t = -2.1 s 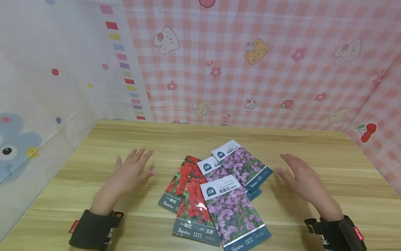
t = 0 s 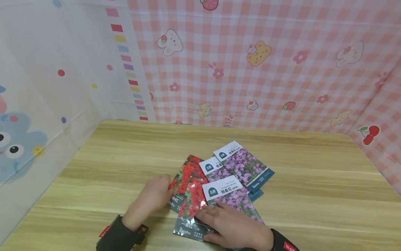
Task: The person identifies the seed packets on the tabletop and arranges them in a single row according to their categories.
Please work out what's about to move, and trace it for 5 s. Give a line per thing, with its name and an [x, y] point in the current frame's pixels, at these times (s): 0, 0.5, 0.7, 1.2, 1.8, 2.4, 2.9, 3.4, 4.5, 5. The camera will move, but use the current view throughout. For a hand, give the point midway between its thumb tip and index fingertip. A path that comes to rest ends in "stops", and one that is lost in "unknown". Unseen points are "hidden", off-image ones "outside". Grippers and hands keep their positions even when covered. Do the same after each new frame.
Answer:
red flower seed packet: [185, 183] [185, 181] [182, 179] [174, 161] [199, 159] [204, 163] [194, 159] [163, 157] hidden hidden
left hand: [173, 187] [172, 185] [167, 181] [157, 166] [177, 169] [182, 174] [174, 169] [146, 165] unknown
right hand: [197, 222] [198, 222] [198, 221] [201, 208] [216, 180] [220, 179] [218, 177] [204, 184] [180, 203] [176, 210]

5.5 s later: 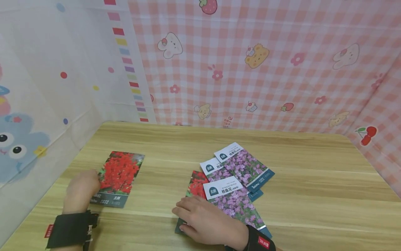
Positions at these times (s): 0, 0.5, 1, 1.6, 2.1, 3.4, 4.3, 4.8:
red flower seed packet: [199, 208] [199, 208] [199, 208] [199, 208] [199, 208] [200, 206] [197, 202] [185, 191]
right hand: [176, 215] [186, 209] [199, 196] [212, 192] [214, 194] [216, 202] stops

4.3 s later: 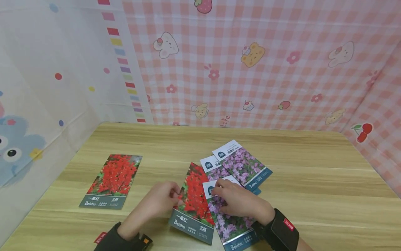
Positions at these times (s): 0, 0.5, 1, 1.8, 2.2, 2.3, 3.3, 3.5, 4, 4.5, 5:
red flower seed packet: [195, 202] [182, 191] [179, 181] [193, 176] [197, 174] [198, 173] [201, 168] [201, 168] [190, 163] [171, 173] [165, 183]
left hand: [182, 197] [171, 188] [165, 181] [176, 181] [179, 181] [179, 181] [181, 177] [180, 175] [171, 170] [155, 174] [149, 184]
right hand: [214, 201] [212, 199] [212, 186] [211, 180] [214, 179] [215, 179] [219, 175] [217, 175] [213, 171] [198, 190] [189, 212]

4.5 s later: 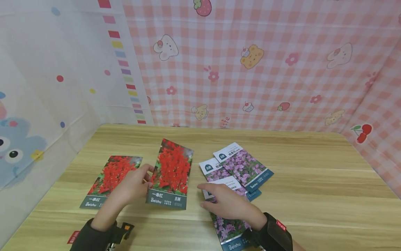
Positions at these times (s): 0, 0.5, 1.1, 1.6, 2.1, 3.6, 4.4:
red flower seed packet: [171, 174] [166, 184] [160, 186] [158, 186] [157, 185] [152, 183] [152, 183]
left hand: [155, 175] [149, 184] [144, 189] [142, 188] [157, 188] [160, 188] [190, 198]
right hand: [198, 191] [189, 213] [178, 226] [176, 226] [175, 223] [177, 211] [208, 181]

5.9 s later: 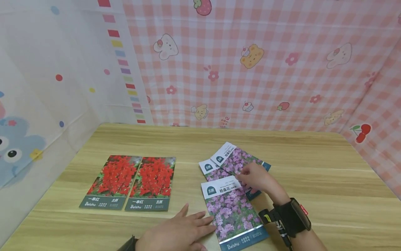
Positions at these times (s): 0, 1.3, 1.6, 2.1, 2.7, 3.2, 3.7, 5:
purple flower seed packet: [232, 212] [226, 214] [226, 213] [225, 212] [222, 204] [217, 186] [215, 179] [185, 167]
left hand: [211, 234] [208, 242] [208, 243] [208, 241] [196, 219] [195, 197] [192, 189] [169, 176]
right hand: [235, 176] [231, 185] [232, 186] [232, 184] [232, 175] [234, 166] [234, 160] [201, 187]

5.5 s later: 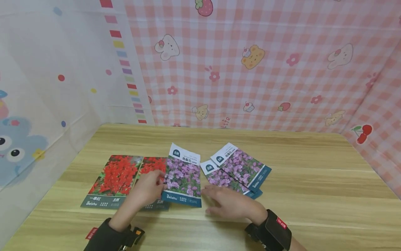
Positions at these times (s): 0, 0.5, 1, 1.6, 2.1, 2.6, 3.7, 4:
purple flower seed packet: [183, 175] [191, 179] [195, 180] [195, 182] stops
purple flower seed packet: [229, 179] [240, 177] [241, 178] [241, 178] [241, 178] [241, 178] [245, 179] [259, 177]
purple flower seed packet: [241, 166] [253, 164] [253, 164] [253, 164] [253, 164] [253, 164] [262, 164] [278, 166]
left hand: [168, 178] [174, 181] [178, 187] [181, 190] [186, 202] [186, 201] [200, 207] [205, 210]
right hand: [203, 197] [212, 191] [205, 198] [204, 203] [204, 205] [206, 199] [240, 180] [251, 178]

